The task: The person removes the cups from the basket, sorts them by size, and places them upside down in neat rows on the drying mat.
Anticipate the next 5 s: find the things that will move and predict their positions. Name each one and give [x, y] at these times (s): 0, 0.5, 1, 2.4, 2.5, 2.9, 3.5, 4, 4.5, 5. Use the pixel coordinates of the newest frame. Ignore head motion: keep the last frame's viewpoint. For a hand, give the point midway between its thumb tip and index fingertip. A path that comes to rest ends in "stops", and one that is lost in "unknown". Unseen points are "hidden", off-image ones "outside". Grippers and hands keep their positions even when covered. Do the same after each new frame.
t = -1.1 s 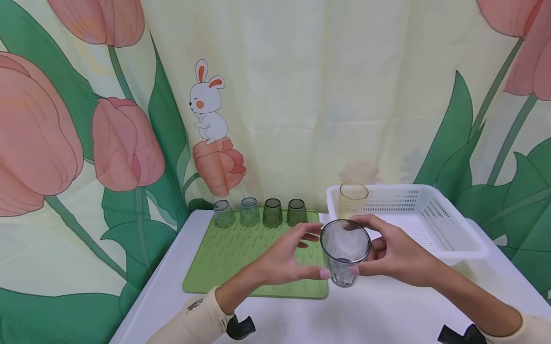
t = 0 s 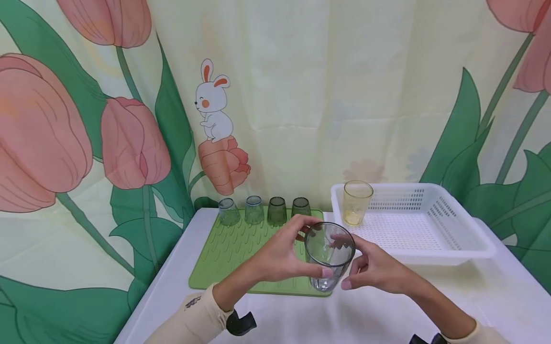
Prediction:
tall gray transparent cup: [328, 256] [330, 252] [325, 251] [319, 245] [318, 244] [304, 243] [284, 247] [267, 248] [259, 243] [247, 235]
left hand: [330, 248] [330, 243] [321, 240] [298, 248] [296, 248] [286, 249] [271, 259] [250, 260] [226, 262] [209, 268]
right hand: [340, 261] [322, 277] [327, 278] [347, 242] [345, 240] [333, 234] [306, 233] [282, 232] [267, 230] [250, 221]

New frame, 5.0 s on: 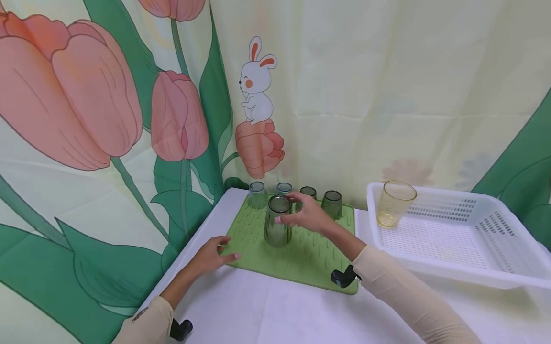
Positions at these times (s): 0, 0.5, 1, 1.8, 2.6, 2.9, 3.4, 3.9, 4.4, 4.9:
tall gray transparent cup: [278, 222] [264, 216] [255, 213] [249, 216] stops
left hand: [236, 249] [232, 251] [231, 250] [231, 250] [230, 250] [230, 250] [232, 251] [246, 247] [266, 246] [285, 248]
right hand: [282, 209] [267, 204] [257, 202] [250, 204] [252, 206] [253, 207] [268, 208] [277, 217] [293, 230] [317, 243]

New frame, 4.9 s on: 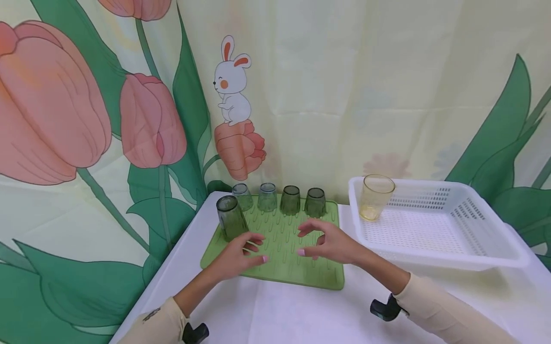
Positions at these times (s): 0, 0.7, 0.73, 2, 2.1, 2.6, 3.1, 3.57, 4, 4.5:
tall yellow transparent cup: [375, 198] [375, 198] [375, 198] [375, 198] [375, 196] [376, 199] [382, 202] [380, 198] [373, 202] [359, 219]
left hand: [269, 250] [301, 241] [302, 240] [329, 217] [330, 217] [333, 216] [338, 217] [339, 210] [345, 203] [352, 212]
right hand: [301, 242] [361, 209] [363, 206] [387, 187] [386, 189] [384, 193] [387, 194] [388, 191] [381, 195] [365, 213]

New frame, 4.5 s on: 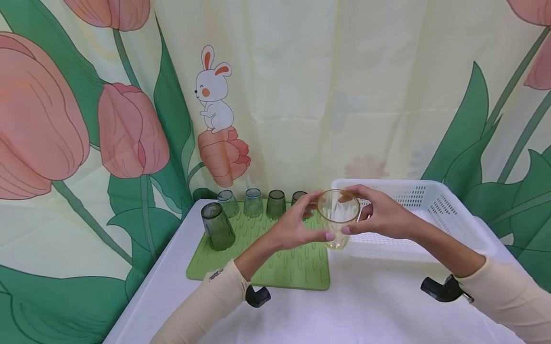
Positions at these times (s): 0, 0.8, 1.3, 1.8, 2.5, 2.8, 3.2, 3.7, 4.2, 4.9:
tall yellow transparent cup: [338, 219] [327, 236] [324, 229] [322, 231] [322, 232] [326, 234] [326, 235] [320, 236] [310, 236] [290, 235]
left hand: [332, 212] [329, 226] [324, 217] [320, 220] [309, 224] [306, 228] [299, 234] [294, 240] [290, 244] [271, 248]
right hand: [345, 212] [336, 230] [326, 247] [316, 262] [339, 255] [346, 251] [349, 245] [346, 237] [337, 231] [314, 224]

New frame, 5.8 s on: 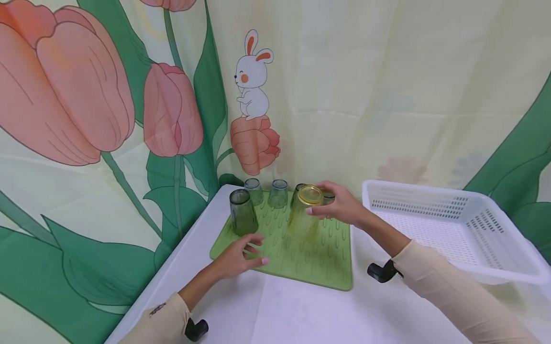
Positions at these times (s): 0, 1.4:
tall yellow transparent cup: [306, 213] [279, 211]
right hand: [311, 201] [280, 198]

